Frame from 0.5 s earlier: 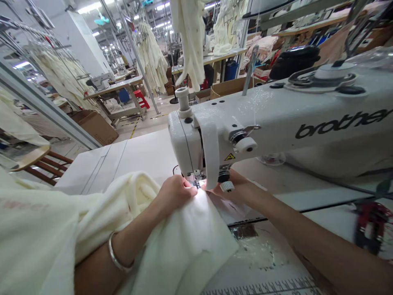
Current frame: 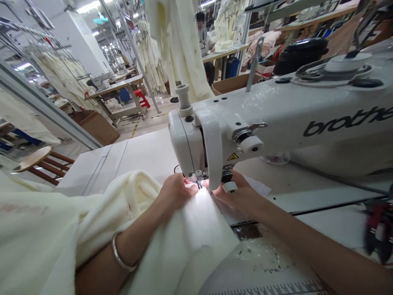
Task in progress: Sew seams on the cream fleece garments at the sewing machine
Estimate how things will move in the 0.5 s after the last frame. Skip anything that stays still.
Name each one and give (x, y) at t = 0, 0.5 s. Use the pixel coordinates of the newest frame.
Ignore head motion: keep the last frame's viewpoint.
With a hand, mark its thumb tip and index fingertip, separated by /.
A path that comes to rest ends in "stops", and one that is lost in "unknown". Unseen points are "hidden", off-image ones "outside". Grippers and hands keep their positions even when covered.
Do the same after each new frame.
cream fleece garment: (123, 221) (115, 229)

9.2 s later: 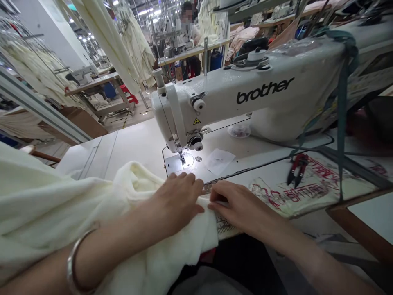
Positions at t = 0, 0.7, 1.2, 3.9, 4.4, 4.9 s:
cream fleece garment: (107, 217) (115, 210) (115, 205) hidden (110, 193) (107, 194)
left hand: (194, 202)/(195, 193) (204, 194)/(194, 204) (196, 191)/(192, 195) unknown
right hand: (213, 203)/(215, 205) (217, 197)/(216, 195) (204, 188)/(205, 189) unknown

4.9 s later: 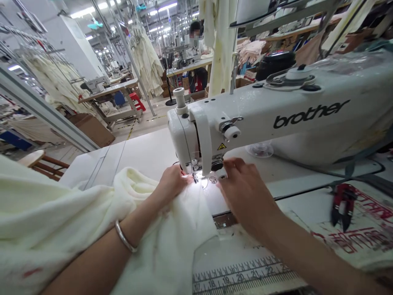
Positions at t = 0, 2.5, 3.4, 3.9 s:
cream fleece garment: (111, 221) hidden (115, 282) (112, 228)
left hand: (189, 178)/(183, 183) outside (252, 269)/(252, 260) (207, 209)/(205, 208)
right hand: (214, 183)/(211, 182) outside (279, 266)/(264, 262) (222, 214)/(214, 220)

